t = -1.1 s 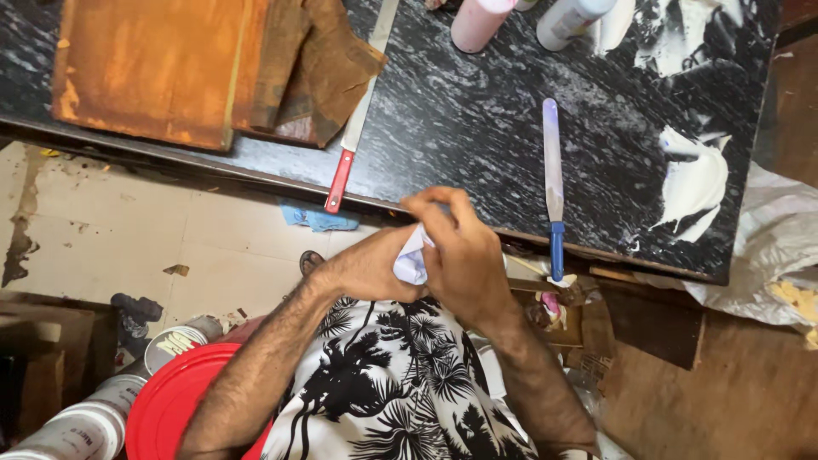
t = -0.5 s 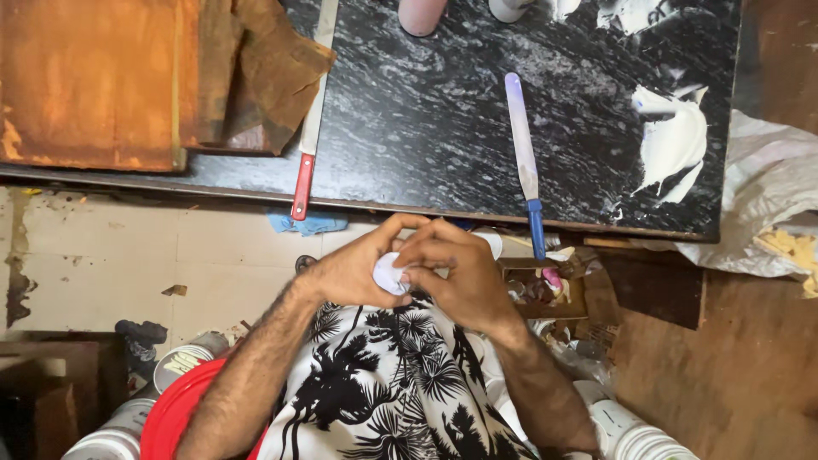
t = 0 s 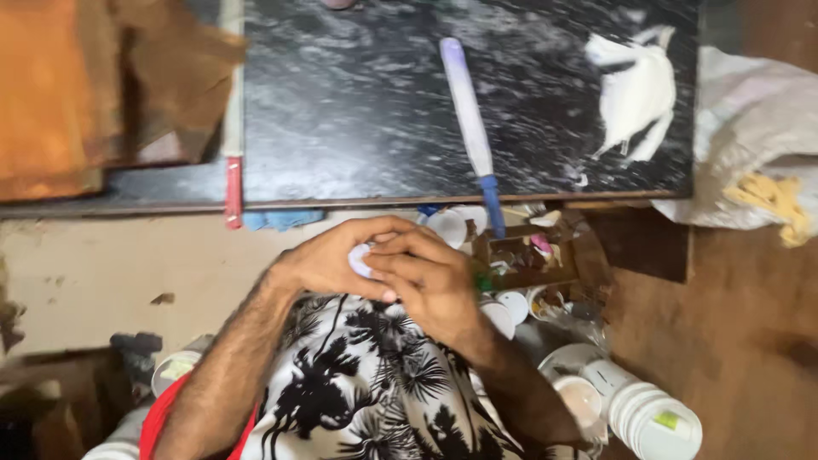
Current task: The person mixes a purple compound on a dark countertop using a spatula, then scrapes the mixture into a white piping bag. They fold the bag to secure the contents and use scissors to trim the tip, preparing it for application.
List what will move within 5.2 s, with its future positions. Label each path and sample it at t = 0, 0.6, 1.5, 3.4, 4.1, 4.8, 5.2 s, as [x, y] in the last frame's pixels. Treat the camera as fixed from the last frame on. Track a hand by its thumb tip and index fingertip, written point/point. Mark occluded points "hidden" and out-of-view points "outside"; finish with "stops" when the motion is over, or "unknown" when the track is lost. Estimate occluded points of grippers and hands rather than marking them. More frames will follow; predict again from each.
white paper piping cone: [362, 261] [353, 199] [394, 212] [106, 176] [102, 206] outside outside
orange-handled scissors: hidden hidden hidden outside outside [232, 68] [134, 263]
left hand: [391, 301]/[418, 234] [344, 152]/[359, 133] [400, 205]/[383, 151] [46, 146]/[52, 123] [81, 168]/[108, 157] outside/[35, 84] outside/[64, 189]
right hand: [372, 273]/[363, 260] [604, 185]/[616, 144] [450, 232]/[430, 215] [131, 226]/[118, 240] outside [249, 152]/[268, 83] [129, 348]/[163, 257]

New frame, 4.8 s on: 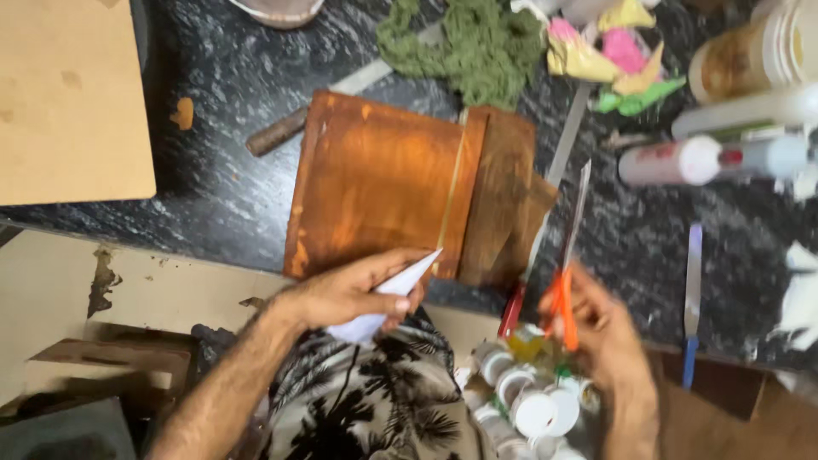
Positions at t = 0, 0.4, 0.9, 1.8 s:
white paper piping cone: [381, 299] [375, 367] [422, 420] [520, 425]
orange-handled scissors: [569, 262] [461, 421] outside [578, 344]
left hand: [407, 302]/[435, 258] [425, 384]/[444, 359] [477, 444]/[490, 415] [569, 433]/[583, 410]
right hand: [550, 326]/[567, 262] outside/[463, 405] outside/[490, 451] [558, 364]/[574, 354]

